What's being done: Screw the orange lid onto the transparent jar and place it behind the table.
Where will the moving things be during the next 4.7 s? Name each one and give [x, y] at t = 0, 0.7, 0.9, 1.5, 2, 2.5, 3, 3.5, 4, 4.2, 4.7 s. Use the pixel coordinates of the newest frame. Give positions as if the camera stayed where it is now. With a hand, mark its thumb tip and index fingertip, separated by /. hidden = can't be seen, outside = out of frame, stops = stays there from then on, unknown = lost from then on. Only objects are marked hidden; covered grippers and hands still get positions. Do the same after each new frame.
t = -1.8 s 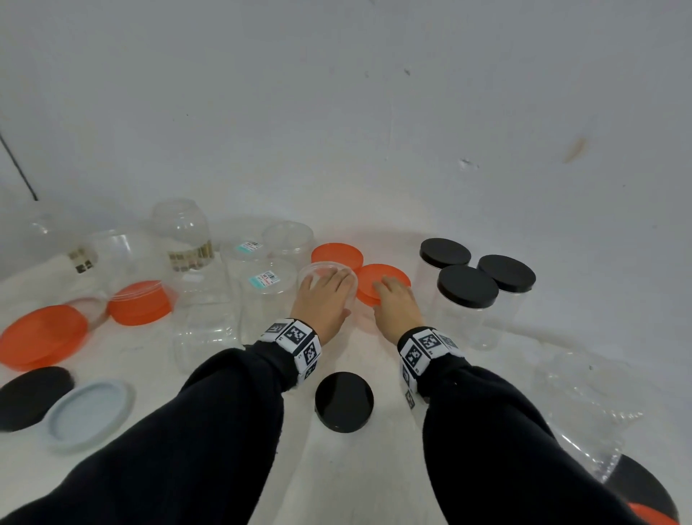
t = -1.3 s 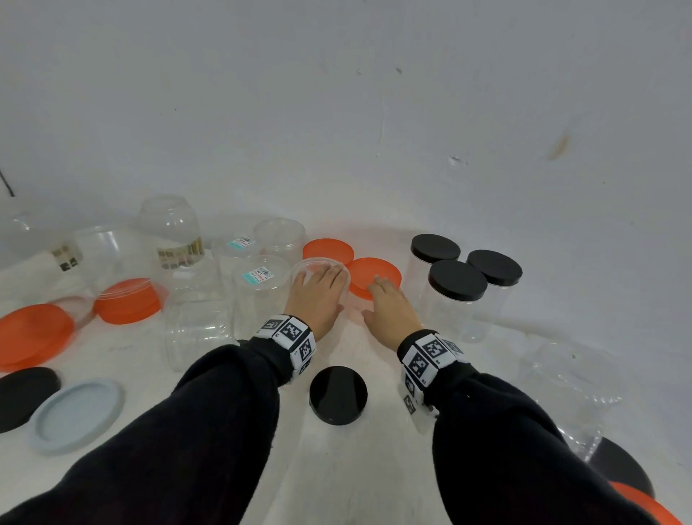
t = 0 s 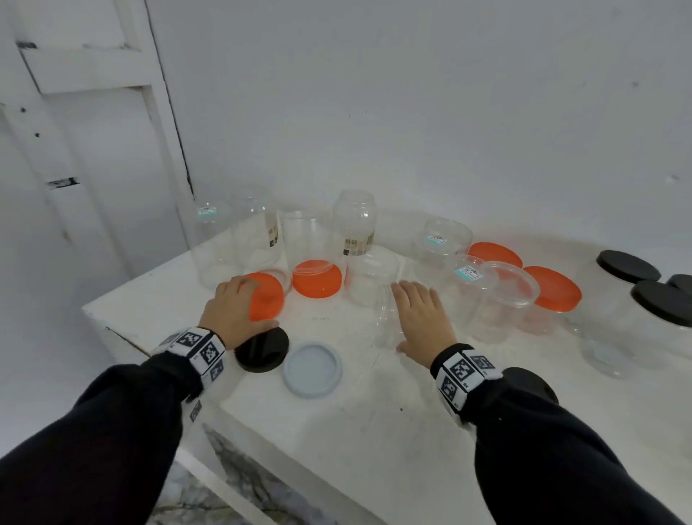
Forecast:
orange lid: [261, 296] [259, 291] [257, 288] [396, 349] [530, 423] [584, 445] [594, 433] [593, 441] [595, 444] [600, 443] [590, 438]
short wide clear jar: [398, 316] [396, 340] [403, 348] [437, 396] [491, 434] [515, 443] [521, 442] [505, 437] stops
left hand: [276, 323]/[258, 283] [279, 318]/[264, 267] [278, 314]/[263, 264] [414, 395]/[414, 308] [516, 466]/[511, 373] [534, 480]/[530, 385] [509, 474]/[486, 357] [513, 458]/[501, 373] stops
right hand: [397, 340]/[394, 280] [386, 351]/[431, 311] [392, 363]/[439, 321] [423, 426]/[463, 367] [472, 466]/[497, 394] [487, 468]/[508, 392] [524, 464]/[561, 371] [509, 452]/[488, 365] [541, 462]/[480, 379] [541, 460]/[478, 381] [485, 421]/[505, 370]

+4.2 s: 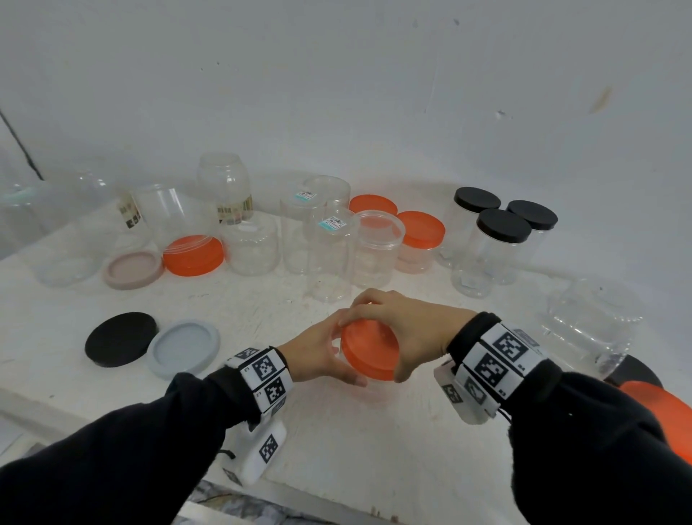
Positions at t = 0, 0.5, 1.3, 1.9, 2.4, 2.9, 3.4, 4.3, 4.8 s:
orange lid: [372, 347] [372, 344] [375, 348] [373, 347] [375, 346] [369, 344] [372, 346] [480, 299] [444, 270]
short wide clear jar: [364, 369] [366, 367] [368, 372] [367, 370] [368, 370] [364, 368] [365, 368] [466, 326] [435, 293]
left hand: [371, 384]/[369, 316] [373, 384]/[368, 314] [372, 386]/[370, 315] [370, 389]/[366, 314] [368, 387]/[367, 314] [364, 385]/[367, 318] [365, 391]/[366, 329] [358, 232]/[349, 200] [362, 234]/[348, 224]
right hand: [391, 379]/[338, 322] [342, 357]/[367, 307] [361, 372]/[350, 312] [338, 354]/[363, 299] [351, 364]/[359, 293] [347, 363]/[344, 306] [346, 367]/[353, 311] [462, 313]/[460, 287] [428, 285]/[426, 260]

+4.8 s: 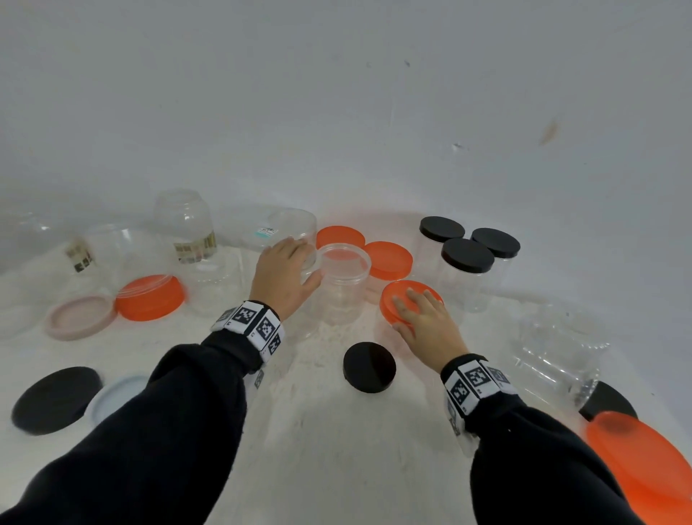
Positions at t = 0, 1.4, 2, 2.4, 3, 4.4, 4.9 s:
orange lid: [411, 303] [398, 296] stops
orange lid: [665, 506] [665, 506] [665, 506] [665, 506] outside [307, 408] [229, 366]
short wide clear jar: [554, 371] [554, 371] [552, 370] [636, 390] outside [397, 400] [317, 397]
left hand: [322, 272]/[310, 260] [324, 272]/[309, 257] [321, 272]/[310, 245] [461, 359]/[458, 329] outside [314, 464]/[313, 386] [245, 401]/[234, 339]
right hand: [395, 320]/[392, 293] [510, 370]/[543, 319] [530, 397]/[566, 334] [618, 420]/[679, 365] outside [384, 438]/[417, 374] [309, 446]/[334, 364]

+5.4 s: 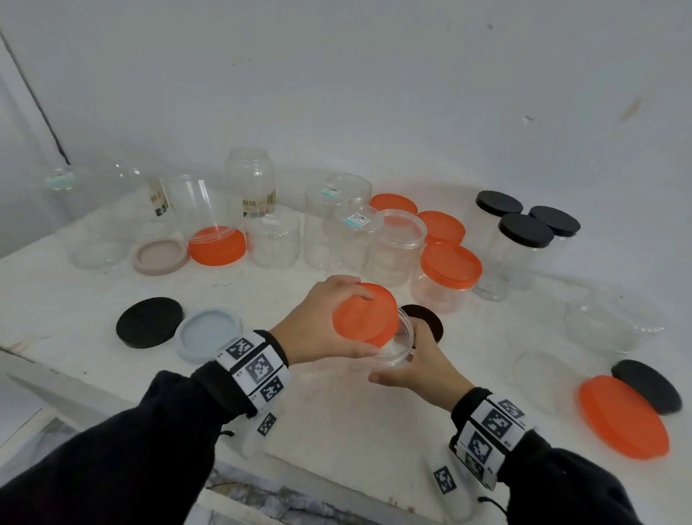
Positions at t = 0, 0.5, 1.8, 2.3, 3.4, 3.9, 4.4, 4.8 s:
orange lid: [365, 315] [387, 328] [369, 332] stops
short wide clear jar: [384, 344] [386, 355] [365, 356] stops
left hand: [377, 354]/[378, 298] [397, 367]/[401, 314] [368, 370]/[367, 303] [368, 370]/[367, 305] [368, 369]/[366, 302] [365, 370]/[364, 303] [368, 372]/[368, 305] [368, 373]/[369, 306]
right hand: [365, 378]/[391, 319] [368, 377]/[394, 317] [376, 371]/[337, 302] [373, 369]/[335, 305] [359, 361]/[351, 289] [353, 356]/[355, 291] [361, 365]/[348, 298] [373, 372]/[340, 305]

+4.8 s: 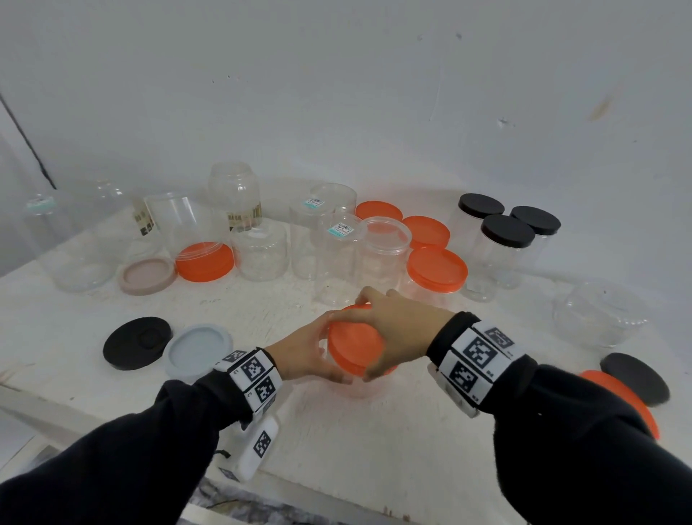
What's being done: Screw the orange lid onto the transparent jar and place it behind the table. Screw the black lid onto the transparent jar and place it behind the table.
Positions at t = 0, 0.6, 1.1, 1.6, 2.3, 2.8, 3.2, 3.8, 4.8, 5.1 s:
orange lid: [359, 341] [357, 342] [364, 347] [457, 358] [505, 314] [504, 307] [503, 308] [494, 313] stops
short wide clear jar: [355, 368] [353, 369] [356, 373] [425, 375] [477, 344] stops
glossy black lid: hidden hidden [421, 323] [421, 323] [430, 331] [419, 341] [410, 344] [273, 336] [249, 342] [243, 343]
tall clear jar with sticker: [338, 260] [338, 260] [338, 260] [338, 260] [338, 260] [338, 260] [338, 260] [342, 262] [339, 275] [342, 285]
left hand: [357, 382]/[356, 314] [353, 384]/[357, 318] [356, 391]/[363, 326] [425, 386]/[422, 331] [436, 340]/[438, 313] [416, 361]/[420, 323] [409, 363]/[410, 322] [293, 358]/[285, 314] [267, 363]/[266, 316] [261, 364]/[260, 321]
right hand: [361, 381]/[326, 316] [343, 374]/[329, 313] [343, 379]/[337, 314] [428, 397]/[423, 355] [475, 338]/[475, 314] [472, 326]/[472, 298] [469, 322]/[472, 296] [342, 261]/[348, 233] [343, 304]/[351, 250] [355, 313]/[377, 260]

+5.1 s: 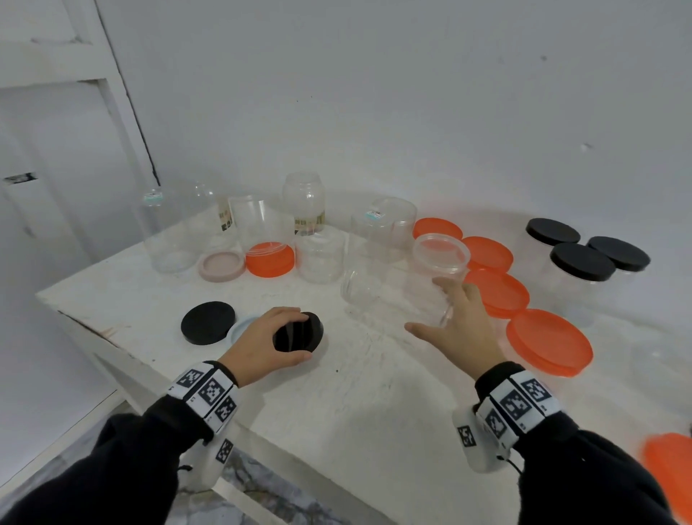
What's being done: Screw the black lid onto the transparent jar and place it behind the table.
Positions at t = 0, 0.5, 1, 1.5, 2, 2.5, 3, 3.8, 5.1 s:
glossy black lid: [298, 333] [310, 333] [321, 324] [397, 299] [458, 314] [454, 333] [451, 338] [428, 332] [435, 336]
tall clear jar with sticker: [394, 297] [397, 331] [416, 340] [435, 353] [431, 363] [428, 369] [429, 373] [420, 378] [423, 381]
left hand: [311, 357]/[313, 318] [321, 356]/[323, 318] [336, 345]/[324, 303] [409, 318]/[399, 274] [468, 335]/[460, 284] [465, 356]/[458, 303] [460, 363]/[454, 306] [453, 381]/[431, 311] [453, 384]/[439, 318]
right hand: [404, 324]/[432, 276] [412, 368]/[441, 323] [414, 387]/[438, 344] [424, 387]/[457, 351] [420, 395]/[446, 349] [416, 396]/[442, 350] [417, 406]/[441, 349] [412, 359]/[414, 300] [409, 361]/[418, 307]

